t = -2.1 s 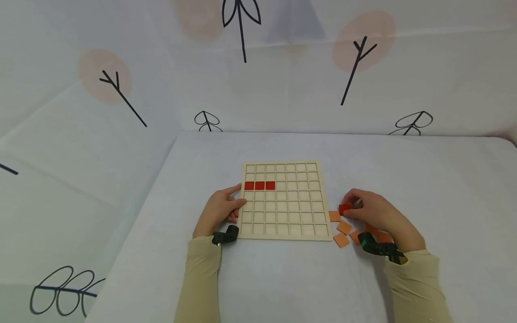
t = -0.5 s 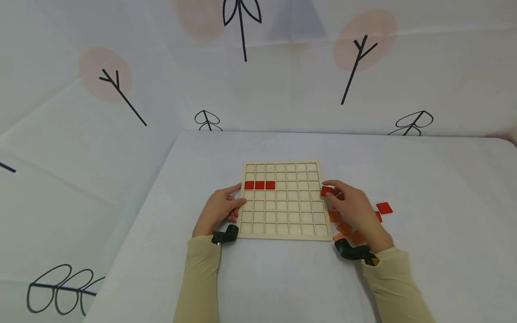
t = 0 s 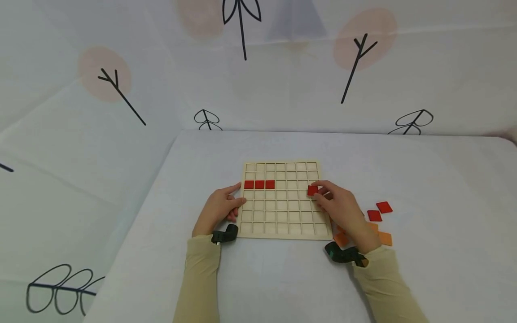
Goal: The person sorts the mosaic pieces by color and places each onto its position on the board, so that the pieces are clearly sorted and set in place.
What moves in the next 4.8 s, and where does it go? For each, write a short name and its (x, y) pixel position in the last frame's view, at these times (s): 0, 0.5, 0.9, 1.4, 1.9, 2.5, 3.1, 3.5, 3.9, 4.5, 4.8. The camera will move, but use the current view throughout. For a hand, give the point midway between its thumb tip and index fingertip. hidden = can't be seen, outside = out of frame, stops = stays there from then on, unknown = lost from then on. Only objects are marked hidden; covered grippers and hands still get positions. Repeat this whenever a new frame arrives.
red square mosaic tile: (313, 190) (305, 193) (303, 190) (294, 188) (291, 185) (289, 185) (286, 184) (284, 184) stops
right hand: (321, 191) (314, 192) (313, 189) (304, 187) (301, 183) (301, 182) (296, 182) stops

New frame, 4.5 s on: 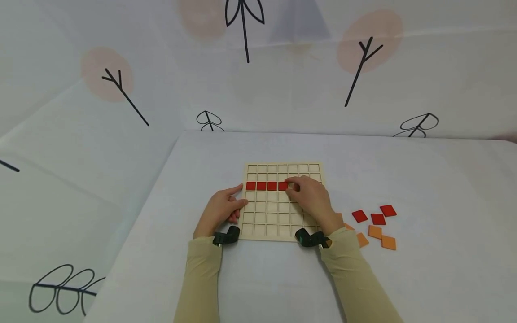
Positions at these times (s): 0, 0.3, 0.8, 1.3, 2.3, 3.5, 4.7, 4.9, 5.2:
right hand: (295, 187) (295, 187) (295, 184) (296, 188) (302, 201) (336, 197) (379, 201) (386, 202) (392, 207)

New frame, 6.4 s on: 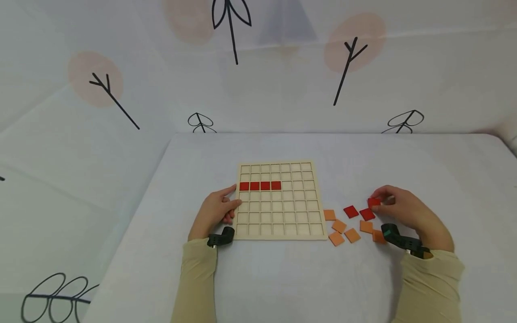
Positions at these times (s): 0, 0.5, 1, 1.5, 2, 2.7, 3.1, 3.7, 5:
red square mosaic tile: (374, 203) (372, 195) (365, 188) (351, 186) (330, 184) (317, 185) (311, 184) (298, 186) (289, 185)
right hand: (378, 205) (378, 195) (371, 187) (358, 183) (338, 183) (326, 183) (320, 183) (307, 185) (299, 185)

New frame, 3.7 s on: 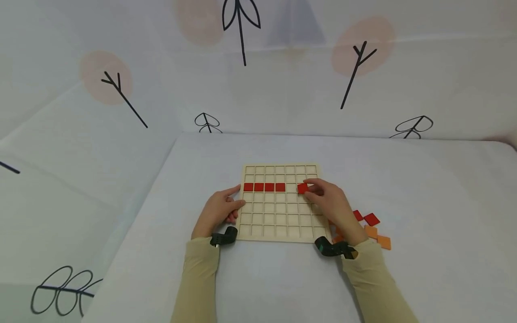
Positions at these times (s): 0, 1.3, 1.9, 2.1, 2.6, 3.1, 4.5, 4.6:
red square mosaic tile: (303, 188) (294, 187) stops
right hand: (312, 188) (304, 188) (303, 188) (303, 188) (302, 189) (302, 190) (330, 192) (335, 193)

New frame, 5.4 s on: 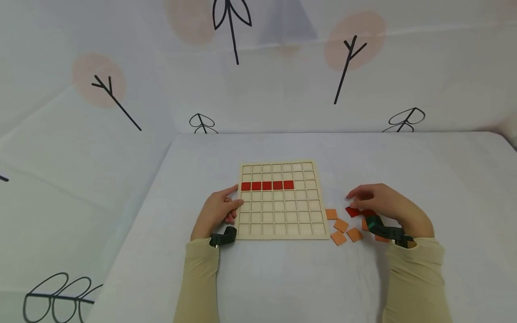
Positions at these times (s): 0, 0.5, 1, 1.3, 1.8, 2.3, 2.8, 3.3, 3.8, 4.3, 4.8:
red square mosaic tile: (353, 211) (352, 210) (352, 207) (351, 205) (344, 205) (335, 198) (322, 189) (313, 184) (307, 184) (304, 183) (301, 184)
right hand: (357, 203) (359, 212) (359, 210) (359, 207) (351, 203) (342, 196) (328, 189) (321, 185) (316, 184) stops

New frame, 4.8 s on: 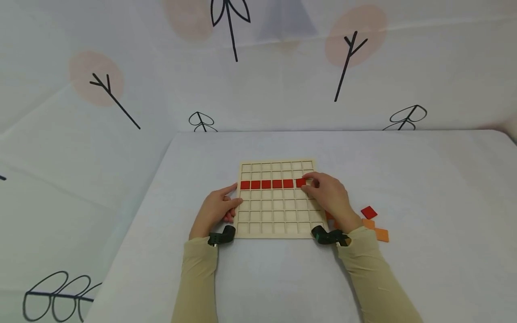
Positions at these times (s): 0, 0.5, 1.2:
right hand: (312, 183) (310, 183) (320, 190)

